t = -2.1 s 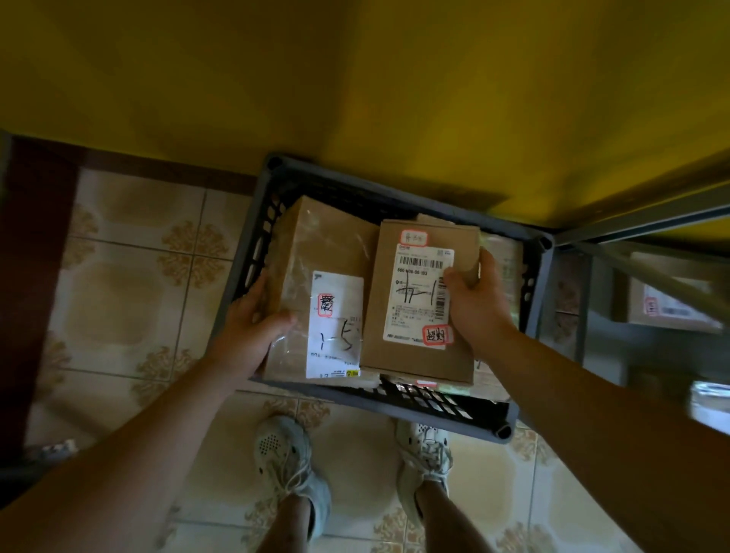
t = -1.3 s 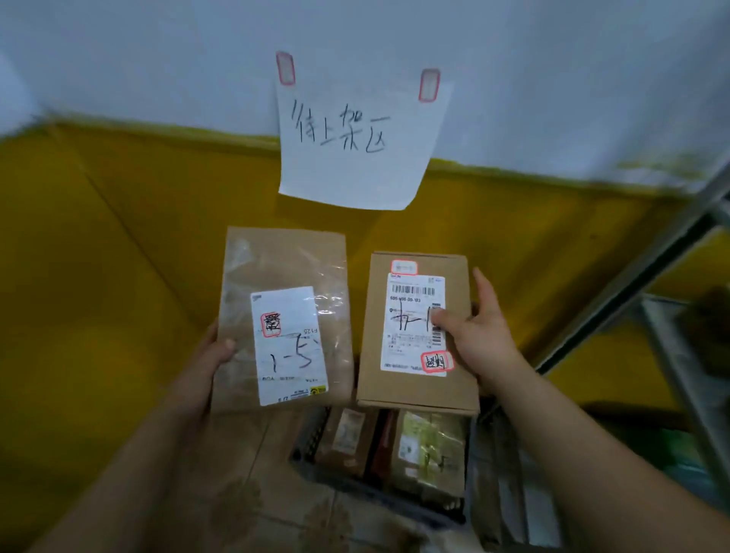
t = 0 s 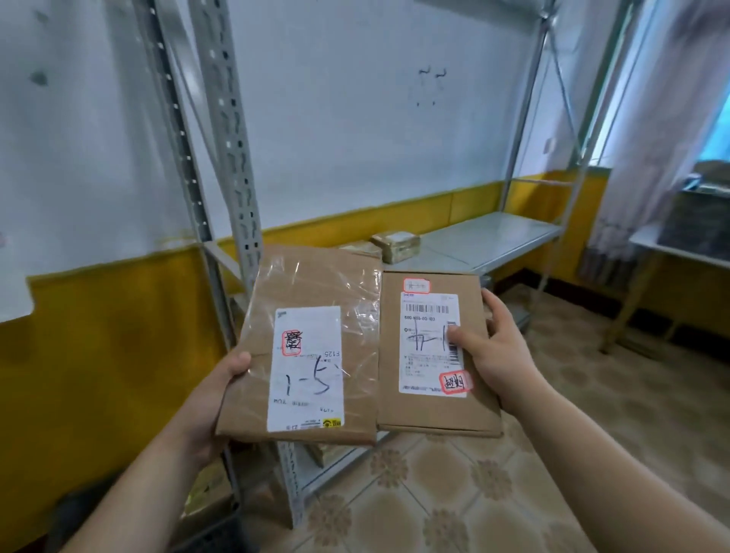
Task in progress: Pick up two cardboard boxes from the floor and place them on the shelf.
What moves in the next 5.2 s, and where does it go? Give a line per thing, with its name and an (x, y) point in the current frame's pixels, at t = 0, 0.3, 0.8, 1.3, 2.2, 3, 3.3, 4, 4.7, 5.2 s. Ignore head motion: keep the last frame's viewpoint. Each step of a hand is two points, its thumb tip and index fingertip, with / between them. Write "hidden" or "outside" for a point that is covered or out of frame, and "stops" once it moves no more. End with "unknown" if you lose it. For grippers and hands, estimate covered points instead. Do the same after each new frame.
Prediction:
clear-taped cardboard box marked 1-5: (306, 344) (393, 323) (436, 270) (432, 248) (394, 220) (410, 229) (438, 228) (469, 240) stops
flat cardboard box marked 1-4: (438, 352) (518, 343) (523, 287) (505, 250) (449, 255) (438, 276) (438, 276) (438, 276) (433, 278) (408, 298)
left hand: (250, 355)/(276, 356) (363, 316)/(378, 325) (420, 251)/(431, 259) (430, 228)/(439, 235) (393, 206)/(402, 210) (415, 209)/(420, 214) (441, 210)/(442, 215) (471, 232)/(455, 227) (434, 276)/(413, 273) (400, 293)/(386, 303)
right hand: (448, 330)/(474, 289) (535, 323)/(566, 291) (534, 269)/(557, 249) (514, 234)/(526, 220) (453, 239)/(457, 230) (452, 224)/(446, 230) (466, 212)/(466, 209) (485, 221)/(486, 218) (438, 267)/(432, 263) (419, 277)/(411, 269)

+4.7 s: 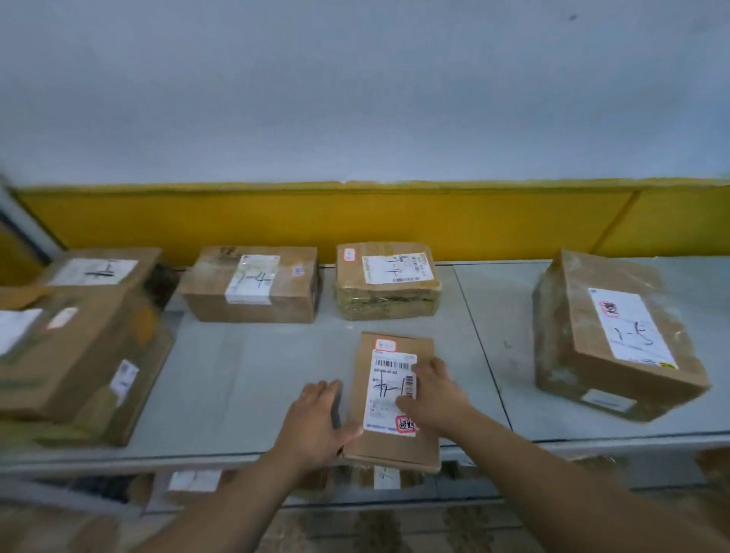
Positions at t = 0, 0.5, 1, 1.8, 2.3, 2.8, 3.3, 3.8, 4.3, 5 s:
clear-taped cardboard box marked 1-5: (616, 336) (616, 336) (616, 336) (616, 336) (616, 336) (616, 336) (616, 336) (616, 336) (592, 334) (573, 318)
flat cardboard box marked 1-4: (394, 399) (288, 427) (229, 368) (248, 384) (249, 385) (247, 384) (253, 378) stops
left hand: (361, 418)/(340, 375) (225, 435)/(208, 427) (179, 383)/(131, 337) (225, 412)/(206, 361) (220, 429)/(209, 365) (213, 410)/(215, 352) (328, 373)/(337, 320) (607, 402)/(594, 337) (611, 344)/(591, 305) (603, 281)/(558, 266)
right hand: (395, 398)/(409, 367) (318, 408)/(339, 365) (259, 371)/(287, 350) (258, 376)/(277, 333) (256, 369)/(277, 328) (278, 355)/(307, 323) (433, 341)/(469, 310) (707, 372)/outside (668, 329)/(675, 303) (613, 278)/(615, 253)

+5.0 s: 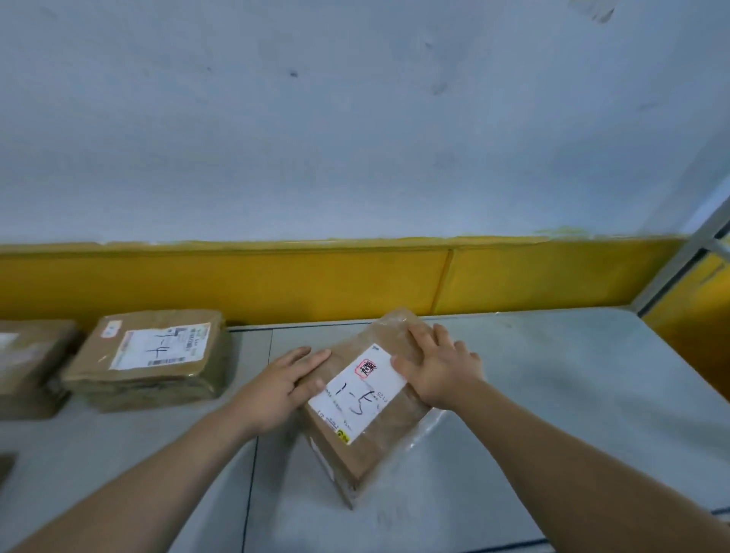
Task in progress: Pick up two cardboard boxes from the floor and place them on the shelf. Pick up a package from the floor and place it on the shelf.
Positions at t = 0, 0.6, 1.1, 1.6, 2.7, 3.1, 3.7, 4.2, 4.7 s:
clear-taped cardboard box marked 1-5: (371, 399) (376, 401) (360, 379) (353, 340) (354, 335) (352, 343) (344, 342) hidden hidden
left hand: (332, 376)/(330, 345) (359, 411)/(322, 376) (339, 380)/(310, 344) (323, 333)/(303, 308) (328, 331)/(305, 306) (309, 369)/(282, 335) (114, 485)/(103, 429) outside unknown
right hand: (392, 357)/(411, 322) (407, 373)/(422, 336) (376, 348)/(386, 312) (362, 311)/(373, 283) (360, 316)/(373, 292) (349, 318)/(358, 294) (224, 383)/(246, 323) outside unknown

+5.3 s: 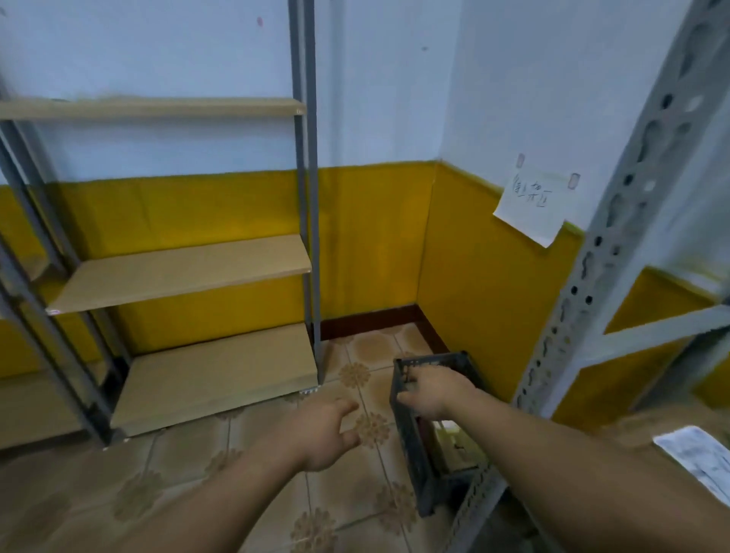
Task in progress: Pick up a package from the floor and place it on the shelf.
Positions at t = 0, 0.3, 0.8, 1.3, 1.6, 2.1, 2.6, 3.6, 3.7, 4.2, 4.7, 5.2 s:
printed cardboard box with red tape stripe: hidden (431, 398) (431, 398) (431, 398) (431, 398) (431, 398) (431, 398) (424, 400) (425, 397) (428, 391) (448, 353) (467, 270)
left hand: (364, 429)/(359, 393) (357, 354)/(359, 337) (408, 313)/(406, 314) (435, 311)/(443, 315) (448, 328)/(449, 333) (436, 380)/(436, 379) (433, 394)/(444, 388) (436, 390)/(448, 384) (436, 384)/(445, 381) (432, 377)/(434, 375) (443, 336)/(451, 331) (460, 258)/(469, 232)
right hand: (395, 393)/(410, 378) (400, 343)/(409, 346) (444, 336)/(459, 344) (463, 344)/(479, 360) (470, 353)/(484, 369) (458, 403)/(471, 412) (458, 399)/(478, 401) (455, 398)/(474, 402) (454, 399)/(472, 398) (442, 386)/(445, 395) (454, 350)/(470, 348) (505, 247)/(531, 247)

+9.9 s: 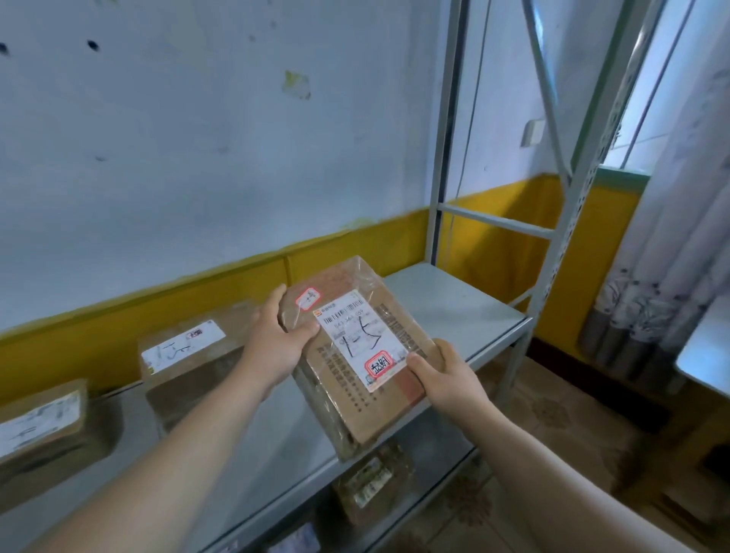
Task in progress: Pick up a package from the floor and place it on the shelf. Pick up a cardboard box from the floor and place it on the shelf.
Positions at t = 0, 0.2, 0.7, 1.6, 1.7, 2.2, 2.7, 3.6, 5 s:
printed cardboard box with red tape stripe: (356, 351) (372, 327) (380, 308) (363, 287) (361, 286) (358, 289) (374, 292) hidden hidden
left hand: (315, 317)/(283, 280) (336, 302)/(307, 270) (355, 300)/(322, 286) (378, 289)/(329, 287) (376, 286)/(328, 286) (367, 294)/(329, 285) (342, 311)/(313, 300) outside unknown
right hand: (407, 347)/(420, 343) (410, 323)/(421, 320) (406, 297)/(421, 280) (365, 283)/(358, 269) (363, 281)/(356, 267) (361, 282)/(354, 268) (318, 280)/(309, 270) unknown

